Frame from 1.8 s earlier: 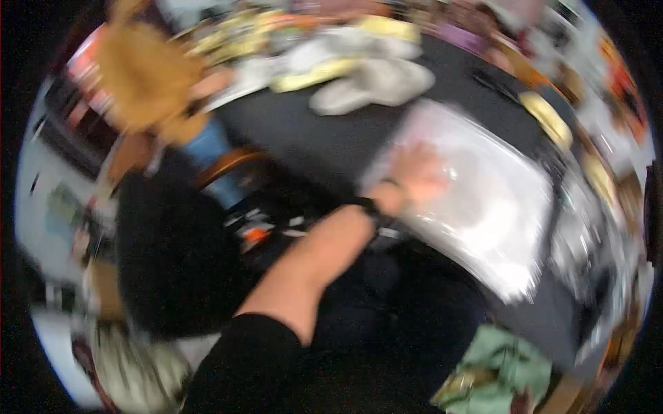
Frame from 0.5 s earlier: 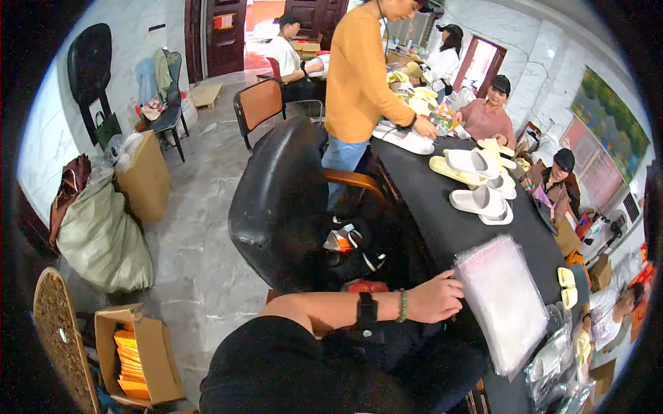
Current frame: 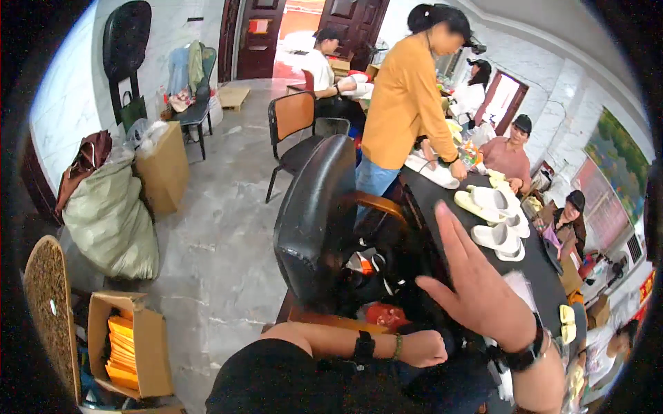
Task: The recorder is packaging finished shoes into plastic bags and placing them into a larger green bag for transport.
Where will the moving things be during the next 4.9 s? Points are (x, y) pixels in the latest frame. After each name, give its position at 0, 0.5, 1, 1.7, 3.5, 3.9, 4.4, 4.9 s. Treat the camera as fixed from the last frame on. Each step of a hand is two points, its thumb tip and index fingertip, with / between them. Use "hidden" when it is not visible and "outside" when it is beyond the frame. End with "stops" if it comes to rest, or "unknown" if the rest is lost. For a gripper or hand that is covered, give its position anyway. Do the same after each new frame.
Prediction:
left hand: (440, 364)/(437, 362) outside outside outside outside outside (471, 387)/(477, 390) (498, 331)/(514, 323)
right hand: (431, 276)/(450, 202) (488, 308)/(491, 292) (510, 343)/(504, 339) (530, 354)/(527, 348) outside outside outside (523, 368)/(540, 359)

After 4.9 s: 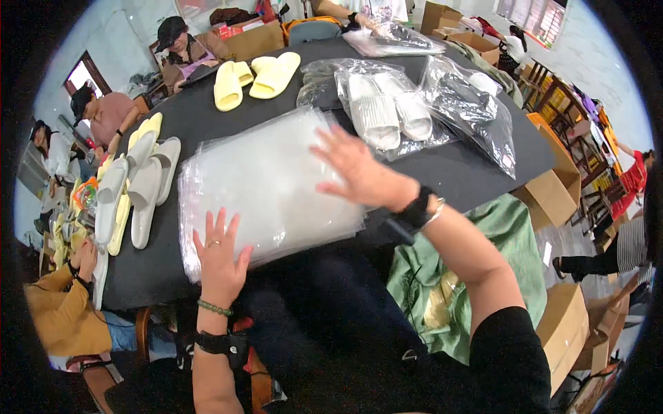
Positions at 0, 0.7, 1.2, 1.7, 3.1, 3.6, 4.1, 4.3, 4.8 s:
pair of white ribbed slippers: (388, 109) (388, 109) (378, 84) (278, 91) (266, 182) stops
clear plastic slipper bag: (392, 116) (392, 116) (375, 91) (280, 97) (264, 182) (262, 185) (258, 189) (260, 188) (260, 183)
left hand: (247, 246)/(237, 215) (255, 228)/(246, 206) (258, 228)/(248, 205) (260, 226)/(250, 203) (260, 233)/(250, 220) (188, 225)/(185, 222) (229, 161)/(222, 183) (222, 176)/(218, 190) (177, 163)/(201, 169)
right hand: (322, 186)/(316, 148) (368, 132)/(375, 89) (381, 109)/(390, 68) (285, 106)/(288, 54) (321, 132)/(334, 104) (306, 160)/(317, 133) stops

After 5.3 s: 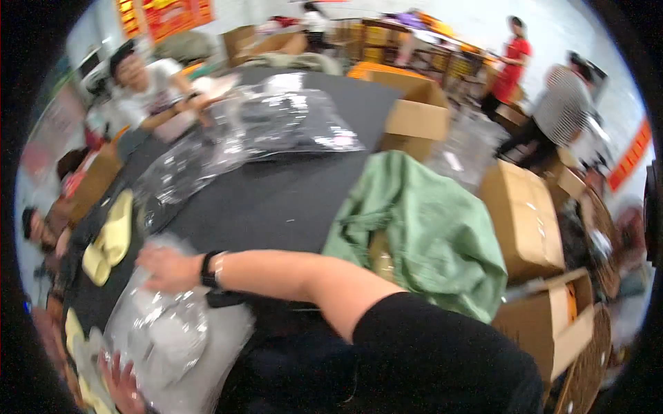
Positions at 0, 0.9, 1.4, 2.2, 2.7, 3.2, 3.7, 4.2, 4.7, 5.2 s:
pair of white ribbed slippers: (171, 326) (171, 326) (171, 326) (171, 326) (171, 326) (171, 326) (171, 326) (173, 319) (151, 372) (140, 351)
clear plastic slipper bag: (168, 329) (159, 355) (159, 355) (159, 355) (159, 355) (159, 355) (168, 339) (171, 329) (174, 331) (200, 305)
left hand: (114, 371)/(101, 348) outside unknown
right hand: (150, 287)/(142, 260) (184, 282)/(175, 259) stops

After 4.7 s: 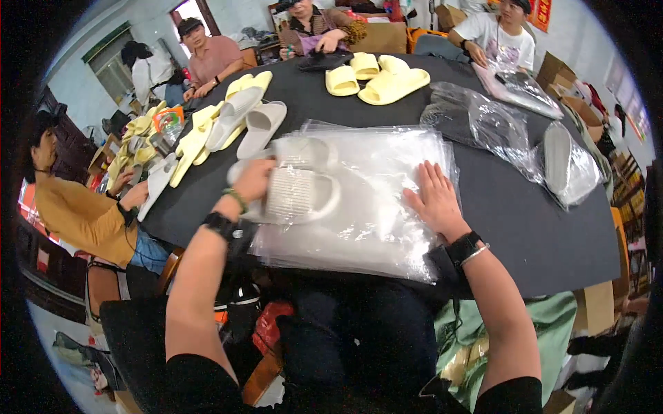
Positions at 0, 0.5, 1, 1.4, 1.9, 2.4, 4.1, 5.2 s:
pair of white ribbed slippers: (289, 181) (324, 173) (320, 189) (321, 188) (323, 189) (336, 192) (331, 143) (331, 143)
clear plastic slipper bag: (354, 191) (398, 208) (386, 193) stops
left hand: (280, 176)/(282, 171) (312, 161)/(313, 155) (312, 179)/(306, 176) (305, 182)/(302, 178) (307, 182)/(305, 177) (301, 179)/(301, 172) (257, 147)/(251, 127) (337, 209)/(344, 187)
right hand: (409, 192)/(427, 166) (413, 188)/(431, 160) (405, 244)/(427, 201) (392, 188)/(403, 146) (408, 192)/(432, 151) (428, 250)/(436, 223) (390, 254)/(413, 221) (476, 385)/(475, 388)

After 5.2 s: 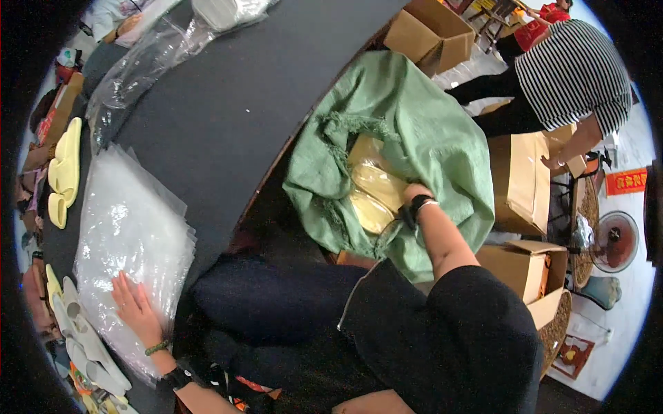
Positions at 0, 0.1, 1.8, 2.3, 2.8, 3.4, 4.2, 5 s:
bagged pair of yellow slippers: (373, 195) (373, 195) (327, 215) (354, 192) (352, 192) (361, 192) (401, 136) (124, 3)
left hand: (138, 288)/(122, 273) (135, 290)/(119, 275) (142, 309)/(122, 296) (151, 289)/(129, 277) unknown
right hand: (407, 194)/(410, 195) (424, 190)/(427, 192) (356, 194)/(357, 195) (371, 176)/(372, 180) (360, 180)/(354, 185) (368, 163)/(357, 169) (463, 124)/(443, 125) unknown

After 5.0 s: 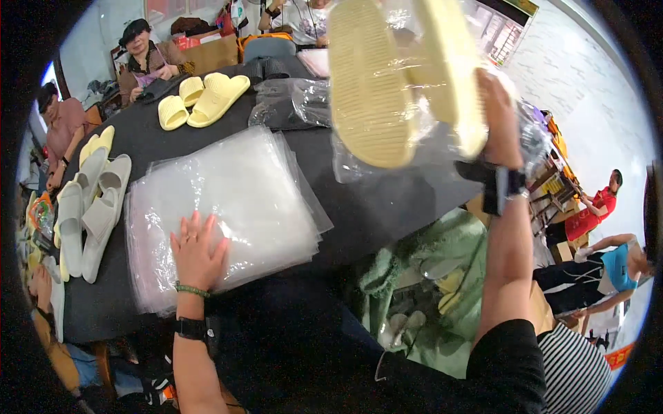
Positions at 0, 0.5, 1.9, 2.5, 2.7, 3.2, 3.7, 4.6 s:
bagged pair of yellow slippers: (404, 83) (323, 146) (326, 156) stops
bagged pair of black slippers: (526, 140) (452, 156) (484, 85) (346, 116) stops
right hand: (482, 79)/(472, 70) (360, 152)/(361, 154) (462, 136)/(485, 103) (456, 196)/(456, 190) (437, 259)/(433, 258) (403, 293)/(405, 294) (409, 266)/(410, 264) (391, 249)/(392, 246)

